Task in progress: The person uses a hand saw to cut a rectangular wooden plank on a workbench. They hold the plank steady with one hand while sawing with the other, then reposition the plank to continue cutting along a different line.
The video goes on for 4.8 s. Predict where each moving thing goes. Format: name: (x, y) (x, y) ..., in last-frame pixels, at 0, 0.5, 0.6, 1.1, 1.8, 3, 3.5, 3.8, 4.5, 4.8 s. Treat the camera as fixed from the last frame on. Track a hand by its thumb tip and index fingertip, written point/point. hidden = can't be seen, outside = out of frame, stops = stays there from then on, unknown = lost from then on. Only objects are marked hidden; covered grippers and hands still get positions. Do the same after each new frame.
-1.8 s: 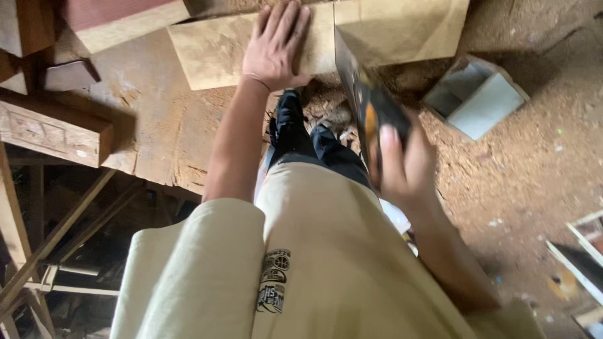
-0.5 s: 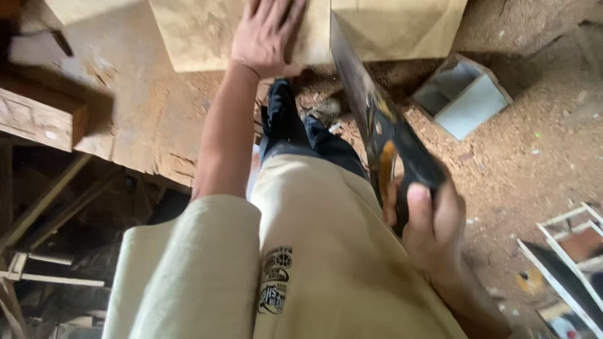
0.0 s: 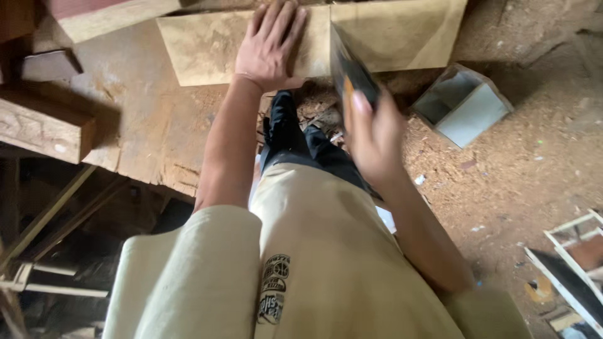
hand saw with black and orange handle: (351, 73) (341, 36) (351, 44) (350, 63) (349, 51) (359, 134) (368, 126) (338, 49) (343, 50) (368, 130)
left hand: (307, 75)/(305, 2) (312, 76)/(306, 9) (311, 76)/(309, 6) (309, 81)/(307, 9) (311, 78)/(309, 8) (302, 69)/outside (302, 72)/outside (296, 68)/(300, 1) (300, 75)/(298, 1) (303, 70)/outside
right hand: (364, 99)/(359, 96) (341, 45)/(339, 52) (350, 57)/(345, 67) (349, 71)/(343, 68) (350, 66)/(345, 72) (378, 176)/(368, 158) (382, 166)/(371, 159) (343, 60)/(336, 65) (346, 71)/(340, 66) (379, 175)/(372, 154)

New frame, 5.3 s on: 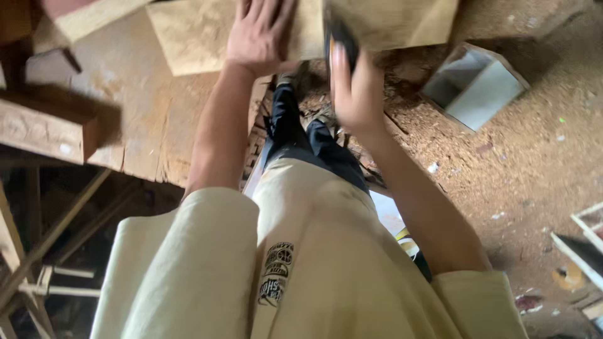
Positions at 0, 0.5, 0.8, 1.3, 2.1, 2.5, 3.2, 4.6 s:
hand saw with black and orange handle: (338, 34) (336, 65) (347, 95) (327, 23) (345, 88) (332, 50) (336, 52) (326, 32)
left hand: (298, 68)/outside (297, 68)/outside (296, 68)/outside (296, 64)/outside (297, 69)/outside (297, 61)/outside (295, 52)/outside (295, 72)/outside
right hand: (338, 59)/(336, 58) (345, 89)/(338, 86) (360, 131)/(356, 115) (323, 41)/(318, 45) (358, 132)/(357, 123) (333, 83)/(333, 75) (334, 83)/(339, 71) (329, 61)/(329, 60)

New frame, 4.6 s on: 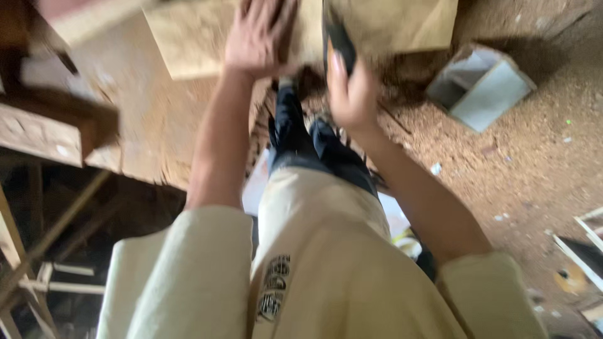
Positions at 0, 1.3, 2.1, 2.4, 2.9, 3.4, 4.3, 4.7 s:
hand saw with black and orange handle: (337, 40) (351, 110) (357, 119) (366, 117) (389, 127) (424, 64) outside outside
long pale wooden plank: (240, 35) (240, 35) (240, 35) (240, 35) (233, 33) (249, 26) outside outside
left hand: (302, 77)/(293, 2) (305, 71)/(296, 4) (302, 71)/outside (303, 70)/outside (295, 68)/outside (312, 19)/outside (307, 33)/(242, 2) (317, 31)/(250, 2)
right hand: (340, 69)/(339, 67) (374, 155)/(360, 151) (394, 191)/(379, 173) (396, 204)/(388, 173) (413, 239)/(410, 209) (483, 176)/(475, 146) outside outside

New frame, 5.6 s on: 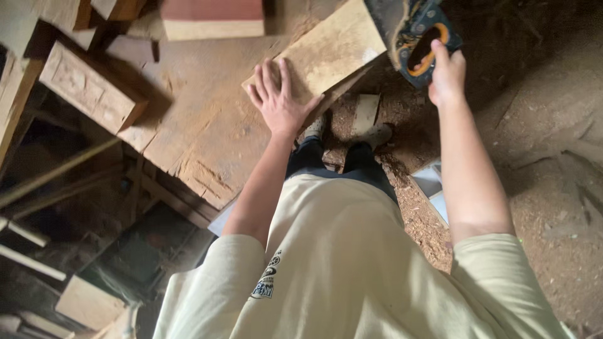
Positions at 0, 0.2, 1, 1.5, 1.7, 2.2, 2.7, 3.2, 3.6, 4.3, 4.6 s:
hand saw with black and orange handle: (407, 24) (414, 24) (491, 11) stops
long pale wooden plank: (318, 57) (313, 51) (442, 11) stops
short pale sawn-off board: (366, 113) (366, 113) (366, 113) (366, 113) (366, 113) (368, 122) (378, 111) (375, 122) (359, 64) (366, 67) (373, 57)
left hand: (322, 95)/(280, 54) (319, 92)/(275, 54) (321, 93)/(299, 64) (362, 200)/(363, 179) (368, 179)/(363, 160) (386, 149)/(374, 131) (385, 140)/(377, 117) (376, 154)/(369, 129) (352, 110)/(341, 83) (338, 103)/(325, 73) (330, 88)/(320, 63)
right hand: (436, 38)/(435, 36) (427, 46)/(433, 34) (410, 174)/(410, 167) (414, 179)/(414, 169) (415, 173)/(422, 160) (411, 161)/(424, 150) (420, 152)/(427, 139) (414, 156)/(419, 139) (397, 111)/(398, 91) (387, 89)/(384, 83) (420, 81)/(418, 68)

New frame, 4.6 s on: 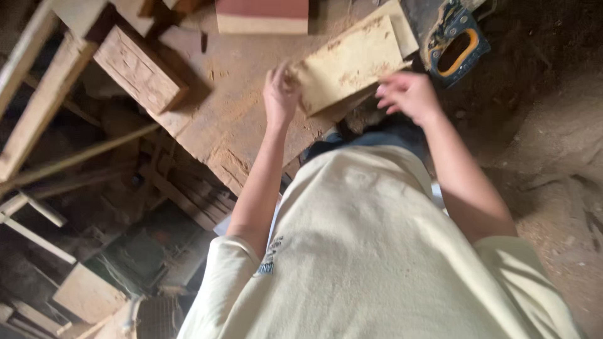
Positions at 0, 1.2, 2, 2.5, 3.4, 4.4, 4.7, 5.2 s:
hand saw with black and orange handle: (443, 30) (443, 30) (443, 30) (443, 30) (443, 30) (440, 34) (450, 33) (458, 21)
left hand: (299, 85)/(291, 59) (308, 95)/(297, 81) (376, 88)/(355, 22) (367, 85)/(352, 25) (360, 79)/(348, 29) (366, 92)/(345, 29) (385, 86)/(350, 28) (404, 67)/(371, 25)
right hand: (384, 87)/(383, 75) (402, 63)/(402, 37) (401, 63)/(405, 56) (402, 61)/(408, 61) (407, 59)/(406, 55) (440, 69)/(452, 49) (458, 61)/(488, 35) (484, 58)/(477, 61)

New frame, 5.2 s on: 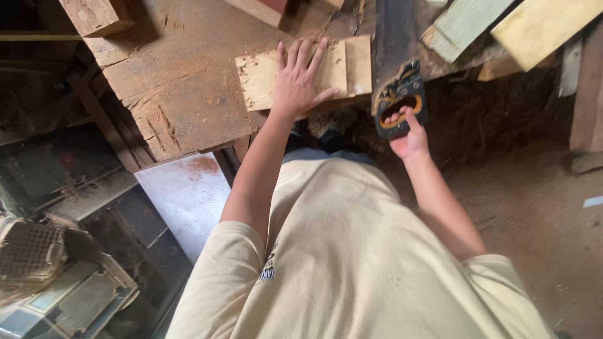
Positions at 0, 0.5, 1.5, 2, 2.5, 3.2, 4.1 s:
hand saw with black and orange handle: (398, 71) (405, 93) (346, 140) (341, 148) stops
left hand: (342, 91)/(324, 40) (331, 110)/(328, 47) (325, 102)/(324, 52) (324, 98)/(319, 51) (323, 98)/(320, 49) (323, 98)/(329, 57) (325, 100)/(331, 58)
right hand: (410, 111)/(405, 112) (399, 138)/(403, 142) (339, 181)/(342, 181) (341, 189)/(342, 189) stops

